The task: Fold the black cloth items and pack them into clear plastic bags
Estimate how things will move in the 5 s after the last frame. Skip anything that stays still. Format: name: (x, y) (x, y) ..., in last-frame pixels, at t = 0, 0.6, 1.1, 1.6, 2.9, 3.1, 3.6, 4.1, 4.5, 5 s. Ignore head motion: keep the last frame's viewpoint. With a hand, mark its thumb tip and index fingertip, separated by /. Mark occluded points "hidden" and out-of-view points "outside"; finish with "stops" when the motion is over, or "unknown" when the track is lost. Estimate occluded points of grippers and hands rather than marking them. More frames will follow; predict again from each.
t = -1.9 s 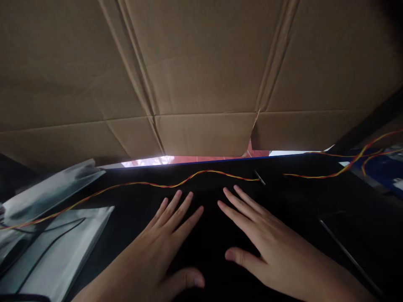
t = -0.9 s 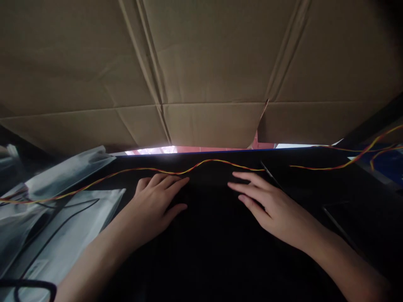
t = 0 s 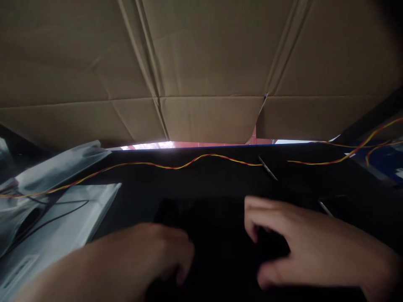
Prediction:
black cloth: (217, 245) (211, 229) (206, 217) (216, 223) (226, 213) (217, 217) (221, 212) (218, 214) (208, 222) (202, 234)

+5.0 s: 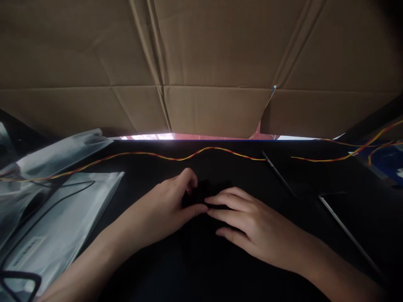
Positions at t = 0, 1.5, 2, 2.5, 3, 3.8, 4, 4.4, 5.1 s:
black cloth: (208, 222) (208, 233) (230, 238) (226, 242) (213, 233) (221, 247) (224, 238) (225, 240) (215, 243)
clear plastic zip bag: (63, 218) (159, 240) (194, 231) (180, 234) (157, 238) (183, 248) (187, 244) (191, 240) (204, 246)
left hand: (203, 204)/(195, 191) (181, 202)/(181, 213) (203, 232)/(184, 240) unknown
right hand: (218, 232)/(202, 218) (220, 227)/(205, 214) (223, 223)/(214, 228) (225, 225)/(213, 225) (213, 230)/(198, 212) (217, 292)/(196, 260) (220, 281)/(196, 276) (201, 273)/(186, 278) (220, 258)/(208, 236)

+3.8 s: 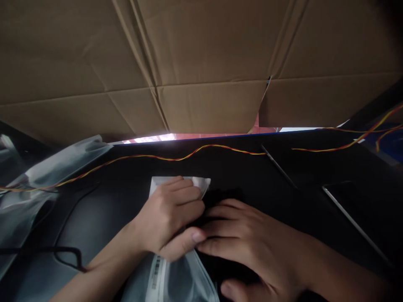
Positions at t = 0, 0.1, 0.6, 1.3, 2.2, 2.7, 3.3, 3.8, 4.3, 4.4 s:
black cloth: (220, 243) (223, 234) (226, 239) (213, 241) (213, 230) (212, 225) (207, 223) (198, 237) (201, 249) (201, 250)
clear plastic zip bag: (176, 247) (182, 243) (186, 241) (200, 244) (223, 241) (209, 224) (202, 224) (196, 236) (198, 249) (198, 250)
left hand: (209, 235)/(188, 231) (216, 248)/(196, 240) (219, 246)/(208, 240) (205, 286)/(226, 183) outside/(237, 198) (214, 263)/(224, 178) (215, 265)/(224, 179) (217, 241)/(225, 183) (216, 200)/(223, 197) (216, 200)/(224, 200)
right hand: (217, 288)/(196, 258) (219, 276)/(196, 273) (201, 270)/(187, 275) (220, 254)/(208, 233) unknown

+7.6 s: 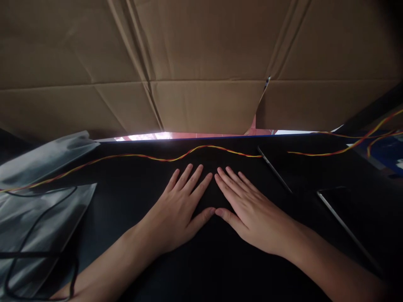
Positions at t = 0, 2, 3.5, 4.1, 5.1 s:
black cloth: (47, 239) (199, 200) (188, 231) (202, 199) (197, 208)
clear plastic zip bag: (47, 237) (201, 190) (186, 223) (198, 195) (194, 210)
right hand: (215, 211)/(211, 176) (228, 193)/(214, 179) (201, 272)/(204, 282) (229, 219)/(224, 229) (218, 238)/(221, 241)

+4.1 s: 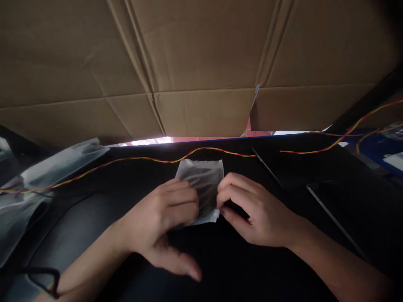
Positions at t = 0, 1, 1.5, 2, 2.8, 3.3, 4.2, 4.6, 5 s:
black cloth: (201, 193) (197, 199) (198, 206) (202, 213) (207, 221) (209, 218) (218, 198) (236, 196) (227, 199)
clear plastic zip bag: (199, 193) (194, 202) (199, 204) (202, 220) (201, 220) (201, 218) (181, 225) (137, 216) (71, 203)
left hand: (210, 267)/(189, 231) (202, 231)/(188, 253) (187, 238)/(186, 258) unknown
right hand: (224, 205)/(219, 212) (214, 219)/(217, 223) (219, 208)/(214, 211) (234, 174)/(228, 174) (226, 191)/(221, 192) (228, 192)/(226, 197) (231, 192)/(225, 159) (249, 181)/(242, 148) (221, 208)/(212, 186)

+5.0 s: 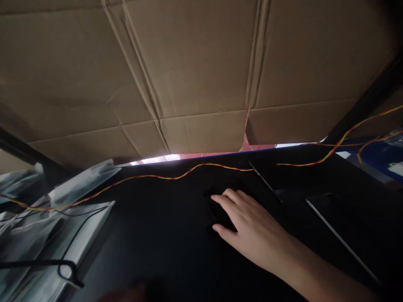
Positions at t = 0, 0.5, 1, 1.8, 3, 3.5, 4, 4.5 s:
black cloth: (224, 214) (224, 213) (199, 212) (200, 226) (195, 229) (199, 233) (199, 237) (198, 232)
right hand: (217, 223)/(209, 201) (226, 195)/(219, 179) (225, 195)/(221, 176) (227, 228)/(235, 233) (235, 287)/(210, 248) outside (231, 293)/(215, 287) (218, 235)/(207, 232)

